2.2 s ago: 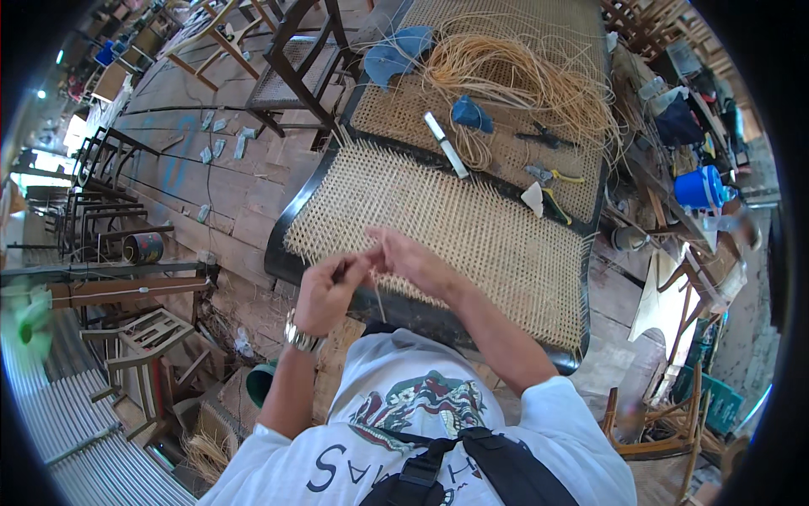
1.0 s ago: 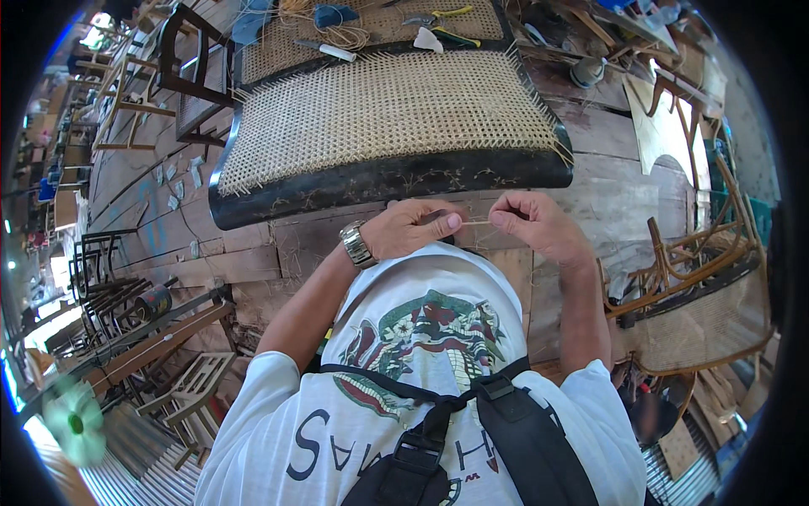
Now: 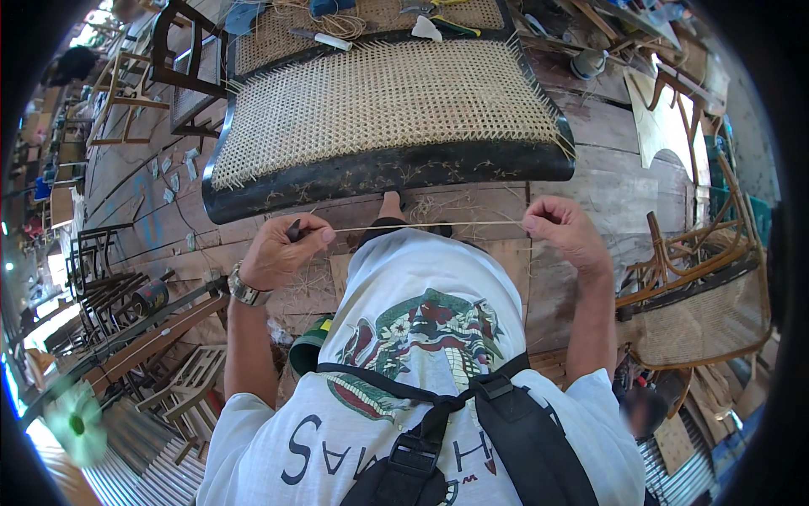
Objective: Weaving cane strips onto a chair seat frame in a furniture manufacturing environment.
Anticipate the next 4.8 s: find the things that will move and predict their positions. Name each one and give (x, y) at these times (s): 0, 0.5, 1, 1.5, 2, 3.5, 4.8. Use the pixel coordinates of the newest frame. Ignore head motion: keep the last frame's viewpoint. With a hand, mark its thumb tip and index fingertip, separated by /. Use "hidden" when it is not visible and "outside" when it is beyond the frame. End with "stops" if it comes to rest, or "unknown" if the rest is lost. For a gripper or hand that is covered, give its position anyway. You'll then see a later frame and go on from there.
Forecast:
thin cane strip: (430, 224) (429, 219) (540, 206) (487, 234) (425, 230) (359, 147) (408, 152)
small metal weaving tool: (293, 231) (238, 217) (478, 204) (338, 220) (391, 218) (292, 145) (319, 164)
white wax chunk: (427, 29) (427, 29) (427, 29) (427, 29) (427, 29) (424, 26) (478, 162)
left hand: (327, 236)/(327, 239) (269, 218)/(266, 213) (493, 222)/(490, 202) (352, 236)/(347, 240) (418, 233)/(411, 230) (316, 127)/(321, 130) (351, 155)/(348, 159)
right hand: (529, 224)/(532, 227) (601, 246)/(603, 248) (533, 222)/(533, 221) (621, 234)/(620, 234) (444, 230)/(440, 222) (421, 39)/(424, 20) (498, 147)/(474, 149)

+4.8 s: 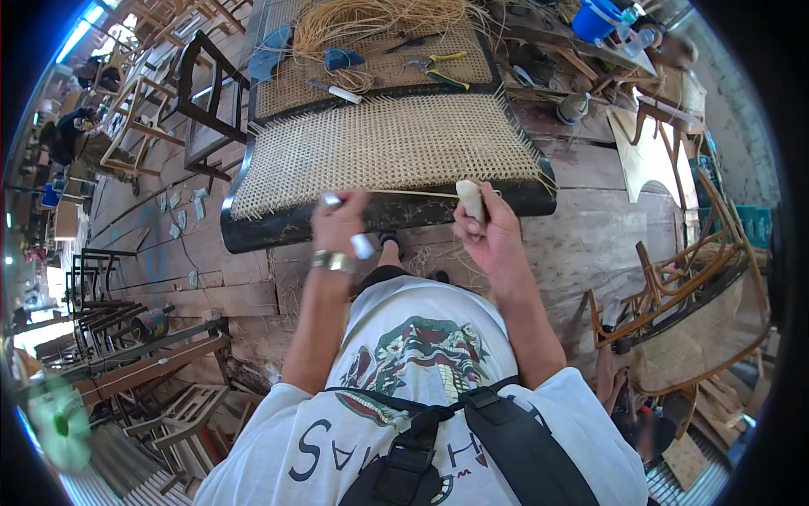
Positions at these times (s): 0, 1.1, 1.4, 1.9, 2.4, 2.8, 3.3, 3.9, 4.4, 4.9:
thin cane strip: (411, 192) (465, 214) (479, 224) (447, 263) (442, 254) (436, 246) (429, 235) (497, 219) (567, 315) (557, 202)
small metal weaving tool: (332, 202) (433, 226) (447, 235) hidden hidden hidden (282, 206) (470, 203) (461, 195) (464, 168)
white wax chunk: (470, 199) (469, 212) (477, 223) (534, 246) (476, 157) (423, 95) (392, 71) stops
left hand: (361, 195)/(358, 199) (450, 224)/(445, 226) (467, 239)/(461, 240) (328, 279)/(326, 277) (222, 344)/(216, 342) (375, 266)/(371, 264) (302, 197)/(296, 203) (492, 215)/(485, 212) (462, 194)/(466, 208) (458, 169)/(449, 175)
right hand: (486, 184)/(466, 187) (490, 193)/(474, 198) (499, 208)/(484, 211) (544, 237)/(534, 240) (616, 205)/(616, 199) (489, 115)/(499, 110) (552, 278)/(554, 282) (495, 224)/(491, 210) (604, 410)/(610, 409) (568, 206)/(567, 204)

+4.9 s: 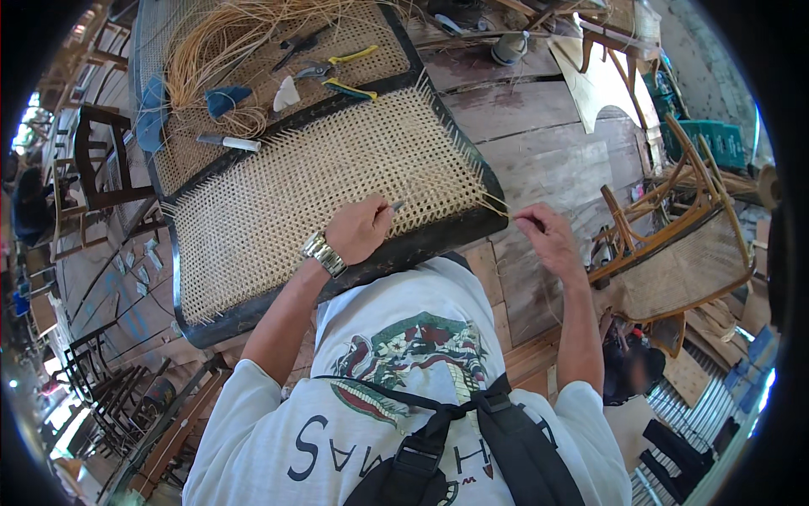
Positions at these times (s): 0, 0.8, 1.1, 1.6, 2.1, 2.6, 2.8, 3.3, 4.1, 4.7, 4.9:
thin cane strip: (509, 218) (482, 197) (481, 179) (474, 179) (468, 183) (463, 179) (466, 181) (437, 145) (469, 174) stops
small metal weaving tool: (394, 206) (442, 213) (456, 188) (456, 182) (453, 185) (452, 176) (451, 173) (398, 131) (429, 159) (448, 177) (438, 174)
left hand: (388, 211)/(380, 218) (434, 215)/(424, 217) (447, 188)/(438, 192) (450, 182)/(436, 184) (450, 184)/(438, 184) (447, 179)/(434, 178) (456, 180)/(436, 187) (421, 143)/(393, 144) (437, 174)/(426, 175) (445, 175)/(432, 183) (459, 175)/(433, 189)
right hand: (522, 223)/(520, 217) (492, 202)/(493, 200) (494, 176)/(495, 177) (486, 173)/(488, 177) (479, 179)/(480, 182) (473, 177)/(477, 176) (477, 179)/(479, 178) (454, 155)/(454, 145) (483, 166)/(484, 169) (472, 172)/(473, 175) (470, 179)/(470, 177)

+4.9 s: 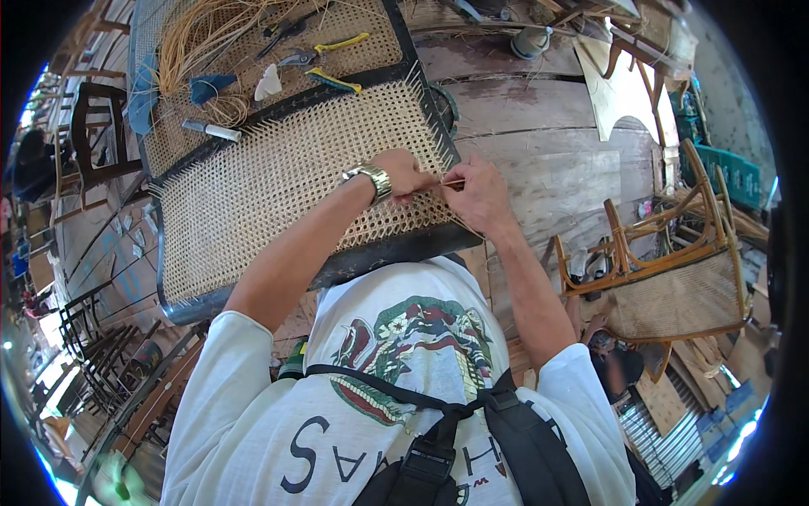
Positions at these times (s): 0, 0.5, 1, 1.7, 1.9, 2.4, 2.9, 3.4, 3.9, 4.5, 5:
thin cane strip: (447, 183) (383, 122) (404, 152) (430, 179) (443, 174) (434, 179) (437, 180) (440, 182) (401, 161) (431, 189) (452, 200)
small metal weaving tool: (416, 178) (388, 167) (360, 156) (414, 182) (417, 181) (419, 183) (423, 181) hidden hidden (371, 164) (355, 153)
left hand: (438, 182)/(410, 193) (320, 103)/(295, 119) (371, 157)/(366, 165) (404, 179)/(398, 181) (409, 180)/(401, 180) (414, 185)/(404, 185) (417, 186)/(407, 183) (427, 180)/(402, 194) (338, 134)/(310, 146) (375, 173)/(368, 169) (374, 172)/(366, 180)
right hand: (450, 188)/(451, 185) (447, 150)/(447, 145) (435, 152)/(431, 154) (444, 174)/(445, 176) (455, 172)/(457, 174) (448, 175)/(450, 178) (450, 176)/(453, 179) (442, 184)/(443, 182) (475, 171)/(485, 163) (461, 193)/(479, 213) (469, 205)/(488, 224)

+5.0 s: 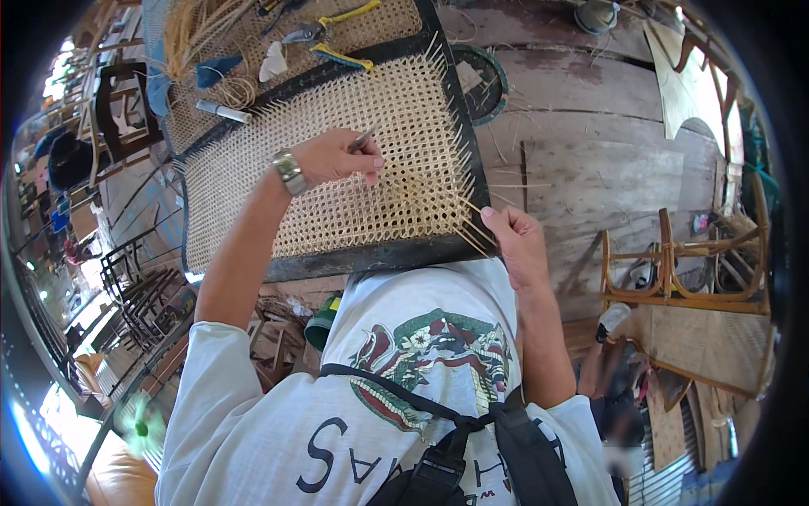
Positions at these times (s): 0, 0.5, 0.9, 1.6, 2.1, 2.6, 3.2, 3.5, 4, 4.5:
thin cane strip: (468, 204) (456, 199) (458, 197) (477, 211) (494, 221) (468, 202) (514, 232) (493, 221) (453, 202) (496, 224)
small metal weaving tool: (360, 142) (362, 176) (360, 175) (365, 163) (374, 155) (360, 157) (347, 158) (305, 171) (406, 178) (370, 142)
left hand: (380, 165)/(374, 171) (377, 188)/(371, 186) (375, 185)/(370, 183) (386, 165)/(366, 175) (400, 158)/(387, 171) (392, 162)/(381, 171) (378, 153)/(365, 163) (331, 162)/(329, 173) (443, 192)/(448, 192) (409, 141)/(413, 144)
right hand: (487, 211)/(505, 237) (501, 222)/(513, 247) (503, 214)/(518, 240) (516, 235)/(533, 256) (543, 248)/(547, 264) (489, 211)/(500, 229) (595, 288)/(602, 309) (708, 353)/(708, 339) (459, 210)/(456, 224) (546, 279)/(543, 289)

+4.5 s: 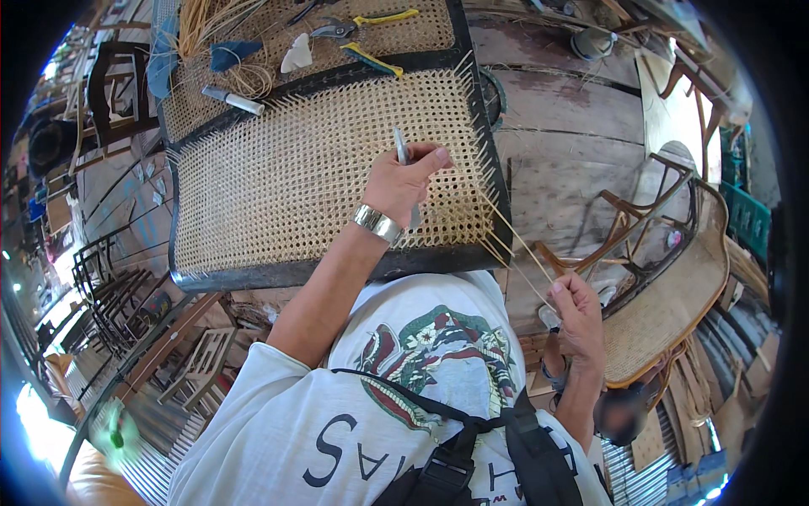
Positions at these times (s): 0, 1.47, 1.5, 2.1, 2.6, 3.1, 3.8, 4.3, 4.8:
thin cane strip: (516, 235) (491, 214) (491, 214) (488, 211) (486, 211) (482, 209) (477, 206) (522, 247) (535, 251)
small metal weaving tool: (401, 148) (471, 210) (472, 209) (466, 208) (464, 205) (463, 202) (469, 201) (473, 194) (477, 187)
left hand: (442, 151)/(442, 155) (463, 207)/(448, 206) (464, 207)/(450, 206) (464, 211)/(454, 205) (465, 204)/(458, 204) (456, 201)/(437, 198) (457, 204)/(446, 202) (418, 130)/(388, 128) (474, 198)/(458, 197)
right hand: (555, 286)/(552, 296) (505, 219)/(508, 220) (507, 219)/(509, 220) (504, 216)/(506, 218) (500, 212)/(505, 212) (496, 212)/(498, 215) (492, 208)/(494, 209) (556, 285)/(554, 294) (586, 290)/(585, 303)

